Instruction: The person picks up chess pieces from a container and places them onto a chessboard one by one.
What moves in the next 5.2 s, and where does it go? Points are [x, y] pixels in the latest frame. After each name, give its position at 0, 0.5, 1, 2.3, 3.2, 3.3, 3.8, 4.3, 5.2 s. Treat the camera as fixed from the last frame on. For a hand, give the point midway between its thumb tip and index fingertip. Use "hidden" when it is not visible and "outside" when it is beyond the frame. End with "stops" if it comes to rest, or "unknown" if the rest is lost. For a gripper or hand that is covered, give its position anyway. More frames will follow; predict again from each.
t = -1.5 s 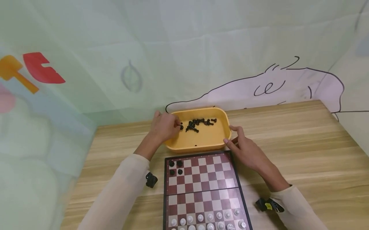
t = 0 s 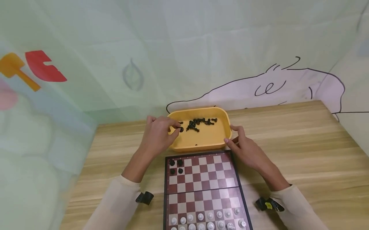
black chess bishop: [181, 130] [182, 132] [181, 136] [183, 149] [185, 153] [185, 154] [187, 159] stops
left hand: [174, 128] [174, 131] [173, 134] [177, 147] [179, 151] [180, 152] [181, 156] [181, 158] [182, 159]

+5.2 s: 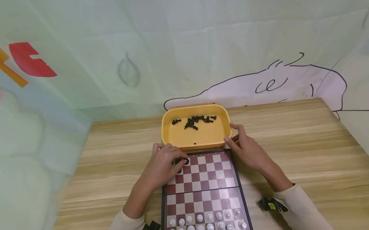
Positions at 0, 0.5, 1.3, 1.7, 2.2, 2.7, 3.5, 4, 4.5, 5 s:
left hand: [180, 159] [180, 159] [178, 158] [177, 156] [174, 154] [170, 151] [163, 132] [165, 125] [166, 122] [168, 120]

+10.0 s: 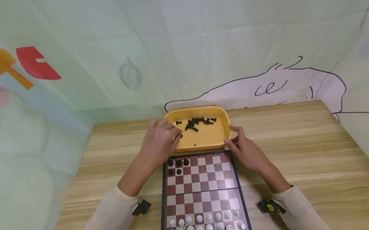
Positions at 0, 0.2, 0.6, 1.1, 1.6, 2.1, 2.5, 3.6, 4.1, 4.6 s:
black chess pawn: [181, 136] [181, 137] [181, 141] [182, 148] [183, 153] [184, 157] [185, 160] [188, 168] stops
left hand: [174, 134] [174, 136] [174, 140] [176, 146] [177, 151] [178, 156] [179, 159] [182, 166] stops

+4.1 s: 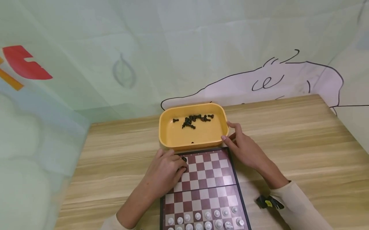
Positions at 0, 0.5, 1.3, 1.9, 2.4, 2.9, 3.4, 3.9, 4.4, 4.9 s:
left hand: [179, 167] [179, 167] [179, 167] [177, 165] [175, 163] [173, 158] [170, 153] [169, 146] [169, 140] [170, 133]

